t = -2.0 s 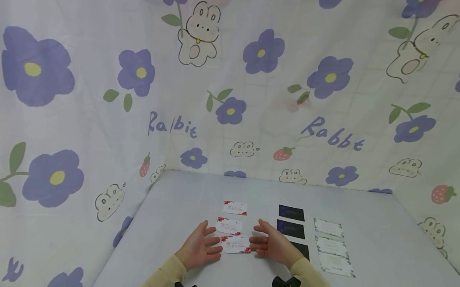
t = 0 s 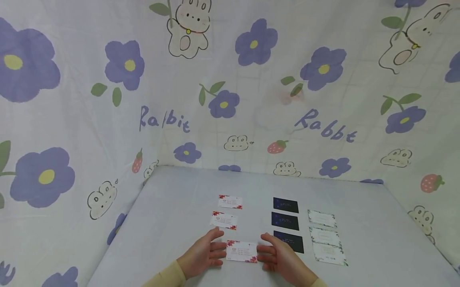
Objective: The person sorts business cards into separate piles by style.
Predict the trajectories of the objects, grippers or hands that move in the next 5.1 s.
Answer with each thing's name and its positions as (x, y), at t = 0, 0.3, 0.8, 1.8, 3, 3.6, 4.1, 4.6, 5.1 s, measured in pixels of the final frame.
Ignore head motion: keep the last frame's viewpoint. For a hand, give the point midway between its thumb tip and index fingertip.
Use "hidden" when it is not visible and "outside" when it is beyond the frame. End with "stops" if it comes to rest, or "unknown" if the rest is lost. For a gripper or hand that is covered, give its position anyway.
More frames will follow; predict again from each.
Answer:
left hand: (225, 223) (225, 220) (215, 214) (194, 208) (204, 198) (213, 197) stops
right hand: (264, 226) (265, 224) (275, 222) (309, 218) (282, 205) (251, 203) (249, 203) stops

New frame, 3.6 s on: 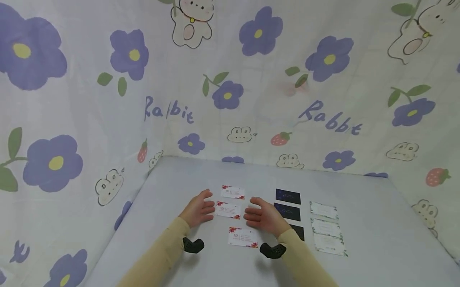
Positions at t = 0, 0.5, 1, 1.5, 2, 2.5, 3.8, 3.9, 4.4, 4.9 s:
white business card with red flowers: (229, 210) (230, 211) (229, 210) (229, 210) (235, 211) (245, 223) (244, 236) stops
left hand: (216, 188) (219, 189) (218, 189) (217, 189) (221, 191) (229, 199) (231, 213) stops
right hand: (253, 194) (251, 194) (250, 194) (249, 193) (256, 194) (266, 204) (265, 217) stops

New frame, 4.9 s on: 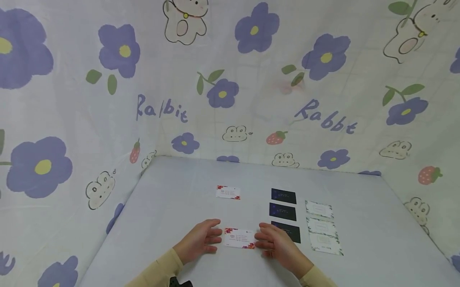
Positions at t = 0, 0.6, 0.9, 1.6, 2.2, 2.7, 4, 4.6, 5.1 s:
white business card with red flowers: (229, 192) (229, 192) (229, 192) (229, 192) (229, 192) (230, 193) (232, 194) (232, 196) (235, 206)
left hand: (224, 215) (206, 208) (202, 206) (203, 196) (211, 174) (219, 175) (220, 176) (222, 178) (221, 186)
right hand: (261, 218) (287, 214) (291, 213) (281, 200) (260, 181) (252, 180) (253, 176) (253, 178) (259, 188)

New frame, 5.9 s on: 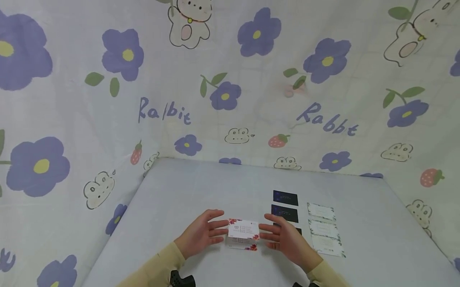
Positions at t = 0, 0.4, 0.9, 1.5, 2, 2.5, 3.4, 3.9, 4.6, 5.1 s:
white business card with red flowers: (244, 229) (244, 231) (242, 231) (241, 237) (241, 239) (241, 239) (250, 245) stops
left hand: (225, 206) (226, 207) (225, 207) (226, 212) (226, 215) (225, 215) (221, 205) (235, 200) (271, 209) (276, 210)
right hand: (268, 207) (268, 210) (265, 210) (261, 218) (261, 220) (262, 220) (314, 223) (330, 224) (311, 220) (307, 219)

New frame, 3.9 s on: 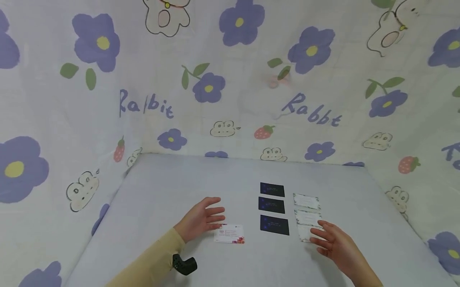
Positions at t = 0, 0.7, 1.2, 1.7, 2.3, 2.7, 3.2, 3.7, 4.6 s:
dark navy business card: (275, 225) (275, 225) (281, 225) (280, 225) (279, 221) (276, 227) (274, 230) (271, 229) (266, 233)
left hand: (223, 194) (258, 201) (264, 201) (262, 200) (258, 196) (253, 201) (252, 205) (251, 205) (251, 210)
right hand: (314, 213) (297, 209) (293, 208) (295, 208) (295, 205) (294, 208) (293, 210) (291, 210) (286, 213)

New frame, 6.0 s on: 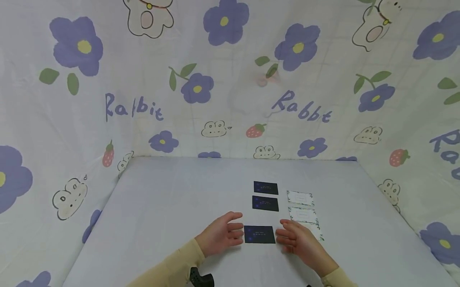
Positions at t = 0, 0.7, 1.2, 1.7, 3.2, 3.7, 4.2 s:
left hand: (242, 207) (199, 197) (188, 196) unknown
right hand: (280, 215) (316, 213) (320, 213) (317, 214) (306, 200) (289, 190) (285, 190)

